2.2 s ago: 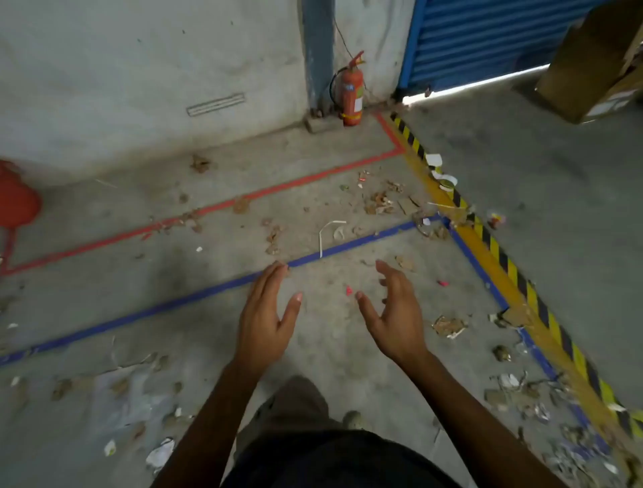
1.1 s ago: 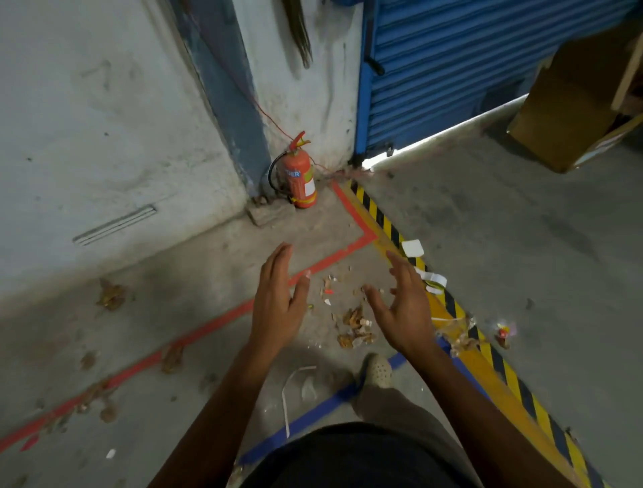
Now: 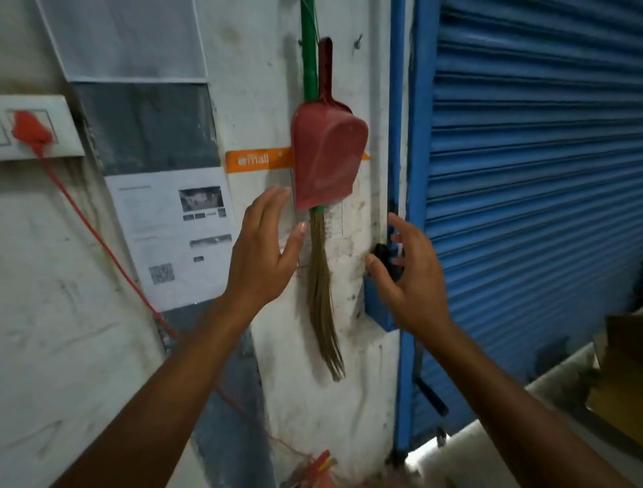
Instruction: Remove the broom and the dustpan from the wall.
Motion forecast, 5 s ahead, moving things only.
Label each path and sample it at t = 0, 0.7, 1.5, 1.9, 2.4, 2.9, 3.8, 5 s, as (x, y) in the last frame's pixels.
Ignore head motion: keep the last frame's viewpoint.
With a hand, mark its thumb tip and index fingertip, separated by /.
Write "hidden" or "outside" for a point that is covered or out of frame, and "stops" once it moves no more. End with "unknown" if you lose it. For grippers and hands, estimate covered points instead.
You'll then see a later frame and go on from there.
red plastic dustpan: (328, 151) (328, 151) (335, 101) (334, 62) (297, 30) (267, 44) (280, 106) outside
grass broom with green handle: (318, 211) (318, 211) (318, 211) (318, 211) (318, 211) (318, 211) (419, 25) (444, 487)
left hand: (299, 221)/(286, 191) outside (299, 4)/(304, 15) outside outside outside outside outside
right hand: (371, 253)/(391, 215) (362, 56)/(371, 22) (325, 24)/(331, 38) outside outside (327, 44)/(322, 49) (326, 4)/(325, 14) outside

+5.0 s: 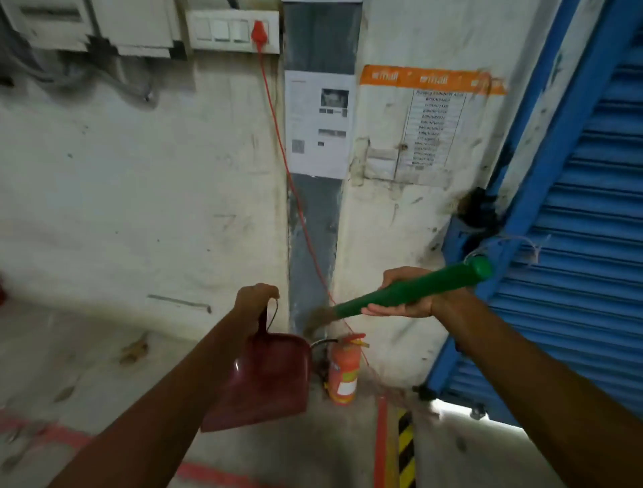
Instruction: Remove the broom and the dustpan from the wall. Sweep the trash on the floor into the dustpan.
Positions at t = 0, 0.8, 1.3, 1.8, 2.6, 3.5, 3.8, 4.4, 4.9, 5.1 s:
red plastic dustpan: (266, 380) outside outside (302, 461) outside outside outside outside outside outside
grass broom with green handle: (377, 300) outside (394, 470) (347, 403) (364, 426) outside outside outside outside outside
left hand: (277, 297)/(274, 300) outside outside outside outside outside outside outside outside outside
right hand: (376, 297)/(370, 298) outside (395, 480)/outside (355, 414)/(363, 417) (362, 432)/(375, 430) outside outside outside/(460, 479) outside outside

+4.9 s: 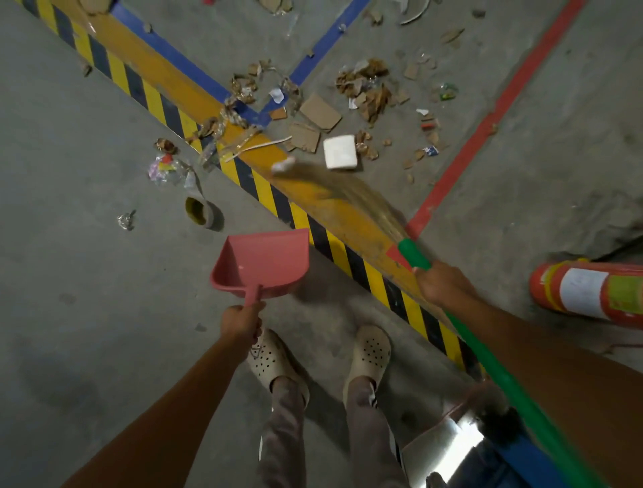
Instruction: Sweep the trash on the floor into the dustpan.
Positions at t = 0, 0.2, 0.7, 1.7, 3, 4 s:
red plastic dustpan: (261, 263) (250, 250) (213, 299) (127, 327) (120, 309) (190, 184)
grass broom with green handle: (422, 265) (403, 263) (364, 265) (267, 251) (279, 203) (333, 171)
white square foam piece: (341, 152) (358, 120) stops
pink and yellow plastic wrapper: (166, 169) (166, 169) (166, 169) (167, 168) (186, 62) (187, 59)
crushed paper cup: (200, 209) (200, 209) (200, 209) (208, 175) (254, 79) (267, 45)
left hand: (261, 298)/(261, 313) (253, 287)/(255, 306) (221, 329)/(228, 353) (153, 369)/(148, 382) (147, 347)/(145, 359) (201, 232)/(199, 239)
right hand: (420, 264)/(432, 272) (401, 266)/(413, 275) (359, 267)/(376, 287) (262, 255)/(279, 271) (275, 210)/(295, 220) (334, 180)/(347, 194)

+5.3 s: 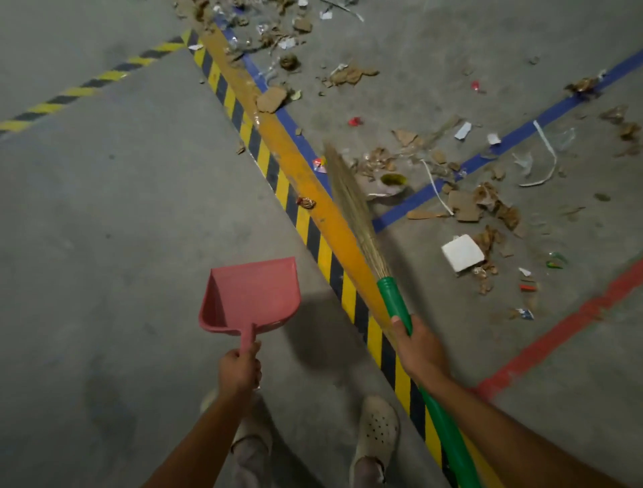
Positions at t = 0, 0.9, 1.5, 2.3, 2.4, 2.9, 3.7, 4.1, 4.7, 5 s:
red plastic dustpan: (251, 296) (12, 341) (70, 294) (234, 225) (247, 214) (280, 210) (352, 203) (349, 227) (468, 226) (493, 250)
grass broom with green handle: (396, 304) (111, 298) (191, 264) (399, 244) (407, 234) (407, 277) (464, 324) (484, 383) (532, 371) (507, 446)
white square foam piece: (462, 254) (462, 254) (462, 254) (462, 254) (462, 254) (462, 254) (462, 254) (462, 254) outside outside
pink and yellow plastic wrapper: (320, 165) (320, 165) (320, 165) (381, 126) (408, 102) (430, 88) stops
crushed paper cup: (390, 183) (390, 183) (390, 183) (423, 177) (440, 168) (462, 154) stops
left hand: (257, 345)/(258, 356) (34, 375)/(27, 387) (78, 335)/(72, 341) (231, 263)/(227, 270) (243, 252)/(239, 260) (273, 244)/(268, 251) (328, 237)/(319, 242) (321, 258)/(312, 262) (433, 247)/(421, 251) (469, 255)/(441, 263)
right hand: (393, 315)/(399, 326) (105, 307)/(130, 306) (186, 276)/(205, 283) (392, 248)/(393, 272) (400, 237)/(406, 260) (404, 281)/(410, 303) (460, 333)/(462, 351) (478, 381)/(473, 402) (523, 375)/(511, 388) (483, 436)/(463, 444)

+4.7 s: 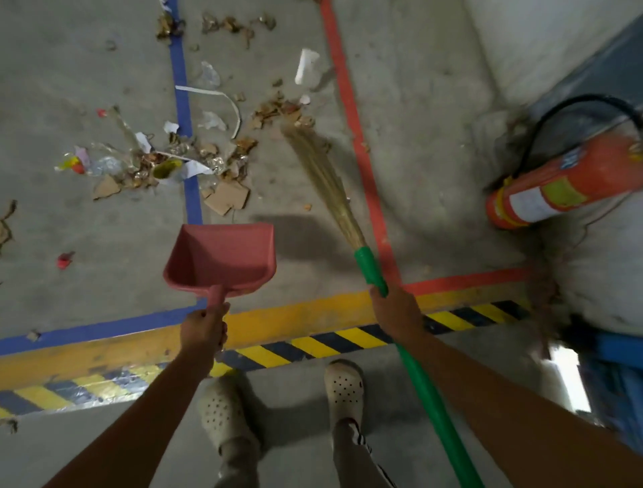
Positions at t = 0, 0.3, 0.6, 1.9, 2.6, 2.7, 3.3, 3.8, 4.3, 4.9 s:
red plastic dustpan: (221, 259) (255, 253) (257, 265) (105, 274) (27, 271) (21, 258) (190, 153) (227, 145) (173, 150) (57, 256)
grass broom with green handle: (373, 274) (420, 329) (442, 381) (277, 305) (148, 251) (162, 239) (347, 187) (348, 178) (255, 133) (169, 181)
white square foam piece: (308, 67) (325, 63) (337, 67) stops
rectangular cardboard piece: (231, 194) (231, 194) (231, 194) (231, 194) (115, 168) (114, 166) (131, 171) stops
left hand: (228, 303)/(225, 320) (248, 281)/(245, 310) (247, 293)/(233, 321) (112, 308)/(109, 334) (44, 321)/(33, 341) (44, 306)/(33, 328) (201, 195)/(200, 205) (235, 181)/(234, 188) (192, 188)/(193, 197) (106, 293)/(100, 307)
right hand: (373, 285)/(380, 297) (407, 345)/(408, 368) (427, 389)/(421, 403) (273, 318)/(277, 328) (146, 264)/(171, 255) (161, 253)/(186, 245) (335, 205)/(348, 209) (341, 191)/(350, 195) (258, 145)/(268, 142) (183, 202)/(189, 196)

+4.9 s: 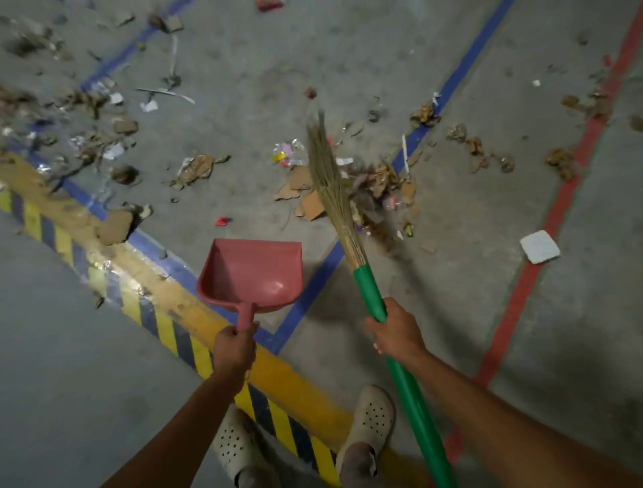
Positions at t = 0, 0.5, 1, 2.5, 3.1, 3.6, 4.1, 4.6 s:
red plastic dustpan: (252, 274) (60, 357) outside (96, 255) (48, 257) outside outside outside
grass broom with green handle: (371, 292) (200, 322) (131, 360) (275, 207) (185, 233) (142, 168) (10, 226) (85, 167)
rounded cardboard piece: (116, 226) (116, 226) (116, 226) (116, 226) (116, 226) (134, 90) (114, 95) (114, 95)
crumpled brown cardboard scrap: (198, 168) (198, 168) (198, 168) (243, 144) (260, 140) stops
left hand: (256, 326)/(248, 342) (86, 410)/(82, 425) (3, 477)/outside (109, 292)/(105, 302) (70, 291)/(68, 299) outside/(4, 285) outside outside
right hand: (367, 318)/(374, 315) (204, 347)/(216, 334) (132, 365)/(151, 365) (274, 209)/(281, 229) (185, 232)/(204, 243) (144, 170)/(151, 188) (5, 225)/(29, 234) (82, 166)/(97, 184)

